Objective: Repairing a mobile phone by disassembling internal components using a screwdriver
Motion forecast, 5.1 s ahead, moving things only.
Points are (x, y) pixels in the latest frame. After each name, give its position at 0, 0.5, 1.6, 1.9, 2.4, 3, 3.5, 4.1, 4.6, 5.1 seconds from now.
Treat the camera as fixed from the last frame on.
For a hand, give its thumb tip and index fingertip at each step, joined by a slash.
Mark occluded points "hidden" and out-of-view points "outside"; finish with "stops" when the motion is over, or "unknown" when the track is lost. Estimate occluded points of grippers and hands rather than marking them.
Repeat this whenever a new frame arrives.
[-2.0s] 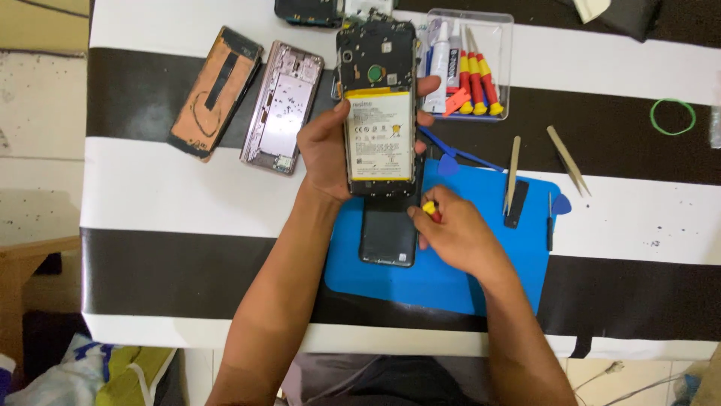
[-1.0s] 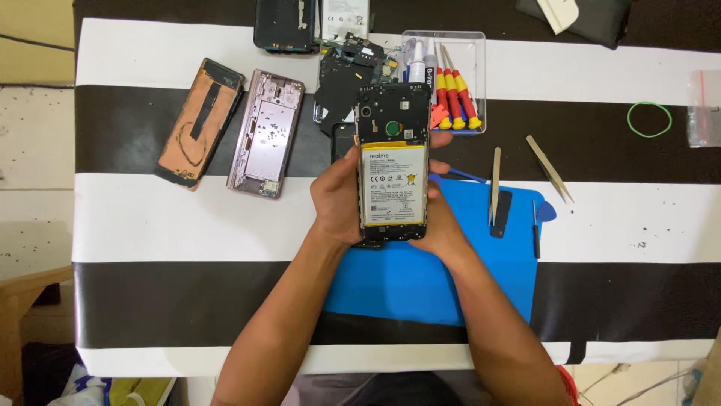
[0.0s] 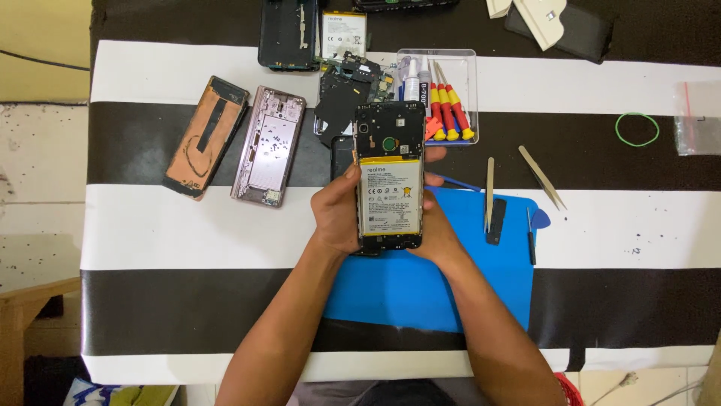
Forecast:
opened phone with exposed battery: (390, 177) (391, 178) (390, 179) (394, 181) (481, 289) (384, 179) (363, 164) (327, 148) (266, 124) (254, 124)
black phone back cover: (342, 155) (342, 153) (343, 154) (344, 157) (336, 172) (330, 161) stops
red and yellow screwdriver: hidden hidden hidden hidden (397, 176) (420, 181) (445, 187) (444, 173) (420, 165) (410, 174)
left hand: (354, 166)/(406, 131) (356, 171)/(383, 148) (365, 163)/(407, 134) (368, 173)/(393, 155) (463, 290)/(492, 266) (362, 183)/(406, 143) (346, 170)/(383, 122) (309, 160)/(335, 111) (245, 132)/(272, 86) (233, 135)/(272, 82)
right hand: (420, 211)/(422, 202) (424, 215)/(427, 207) (387, 193)/(393, 189) (384, 189)/(391, 187) (373, 174)/(379, 176) (415, 148)/(397, 164) (422, 185)/(425, 202) (428, 187)/(420, 153) (410, 173)/(421, 132) (396, 175)/(410, 140)

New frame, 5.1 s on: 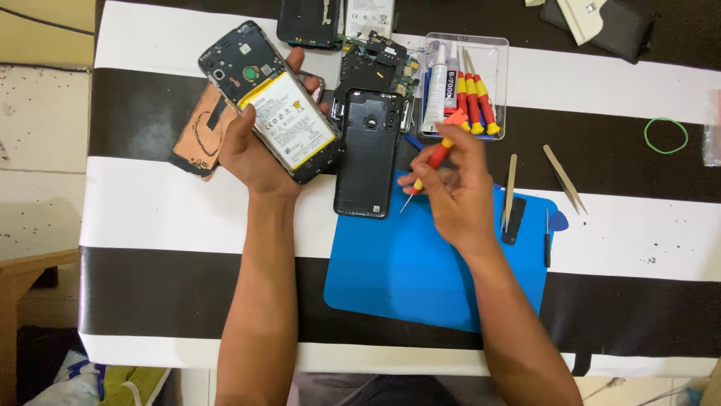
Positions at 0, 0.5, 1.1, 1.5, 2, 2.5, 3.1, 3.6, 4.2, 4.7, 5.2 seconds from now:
opened phone with exposed battery: (272, 103) (291, 106) (321, 119) (333, 120) (358, 125) (361, 125) (353, 126) (348, 126) (339, 127) (326, 121) (319, 117)
black phone back cover: (367, 153) (373, 153) (409, 166) stops
red and yellow screwdriver: (431, 166) (403, 218) (456, 219) (454, 161) (438, 175) (451, 177) (441, 190) (453, 205) (454, 182) (459, 186) (451, 189)
left hand: (250, 113)/(291, 58) (273, 113)/(304, 66) (303, 126)/(325, 73) (316, 126)/(350, 84) (345, 132)/(374, 89) (351, 133)/(377, 89) (334, 118)/(385, 100) (327, 111)/(372, 95) (298, 113)/(370, 99) (288, 111)/(349, 88) (293, 110)/(337, 87)
right hand: (416, 166)/(434, 130) (386, 177)/(391, 184) (439, 179)/(444, 185) (451, 167)/(472, 109) (440, 176)/(466, 139) (454, 184)/(494, 159) (435, 195)/(462, 181) (444, 211)/(479, 211) (453, 186)/(476, 160) (447, 193)/(485, 158) (440, 199)/(475, 162)

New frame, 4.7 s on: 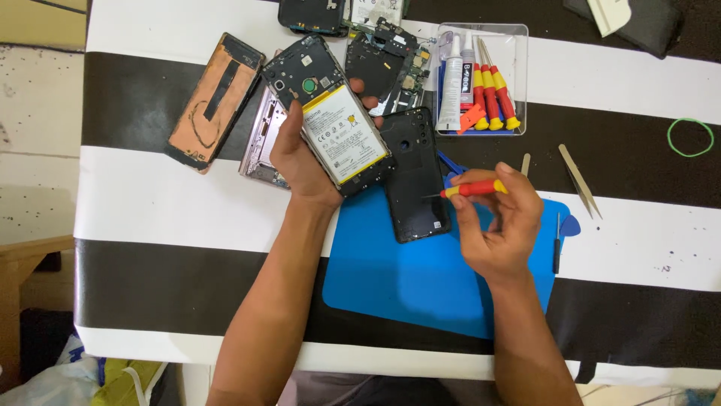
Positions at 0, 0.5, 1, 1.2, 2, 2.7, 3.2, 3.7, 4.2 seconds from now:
opened phone with exposed battery: (329, 115) (322, 111) (322, 113) (323, 113) (324, 113) (325, 113) (367, 133) (373, 139) (374, 139)
red and yellow screwdriver: (469, 189) (459, 192) (447, 196) (446, 196) (441, 198) (448, 194) (495, 183) (484, 182) (480, 180)
left hand: (289, 103)/(354, 79) (293, 103)/(341, 79) (296, 103)/(342, 79) (297, 104)/(343, 81) (299, 105)/(344, 81) (307, 108)/(345, 77) (358, 129)/(378, 86) (368, 135)/(385, 96) (366, 133)/(384, 98)
right hand: (455, 196)/(499, 160) (448, 201)/(487, 165) (436, 207)/(467, 168) (435, 208)/(466, 168) (431, 209)/(456, 169) (436, 205)/(470, 166) (487, 188)/(555, 152) (480, 186)/(546, 149) (476, 185)/(541, 146)

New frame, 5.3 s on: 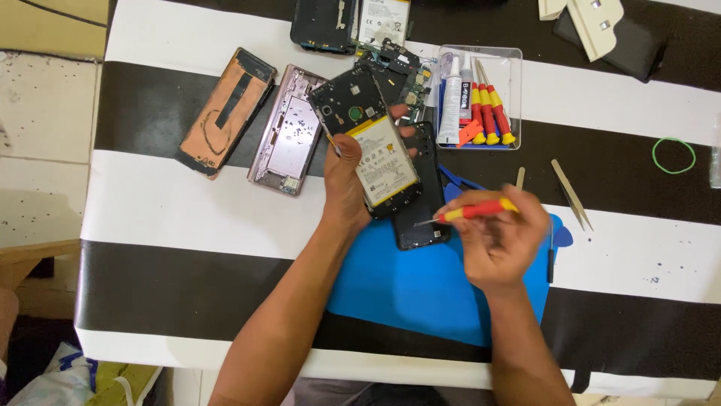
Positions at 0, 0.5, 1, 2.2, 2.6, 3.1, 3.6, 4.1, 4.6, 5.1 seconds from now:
opened phone with exposed battery: (367, 142) (356, 137) (355, 136) (380, 151) (381, 153) (379, 153) (377, 151) (374, 150) (373, 151) (379, 156)
red and yellow screwdriver: (470, 211) (443, 206) (438, 207) (479, 187) (477, 186) (478, 187) (464, 210) (473, 196) (458, 215) (454, 215)
left hand: (341, 132)/(377, 100) (323, 124)/(360, 90) (318, 120)/(364, 90) (347, 132)/(410, 124) (349, 133)/(411, 123) (347, 133)/(409, 125) (357, 133)/(397, 115) (356, 135)/(389, 111) (358, 134)/(386, 111) (371, 140)/(388, 117)
right hand: (457, 219)/(511, 189) (436, 219)/(458, 174) (431, 219)/(452, 173) (481, 191)/(533, 153) (480, 191)/(530, 153) (478, 191)/(533, 154) (459, 214)/(519, 195) (464, 199)/(531, 172) (439, 223)/(501, 204) (435, 223)/(478, 197)

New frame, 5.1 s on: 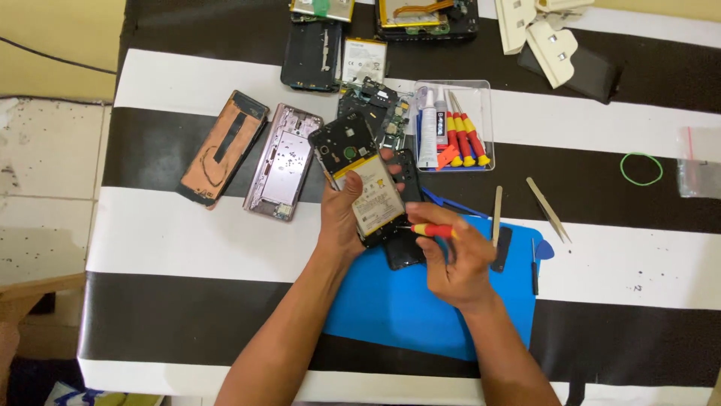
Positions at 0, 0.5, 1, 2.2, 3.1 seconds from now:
right hand: (414, 239)/(447, 212) (420, 241)/(461, 216) (424, 240)/(462, 220) (430, 236)/(463, 213) (433, 236)/(465, 218)

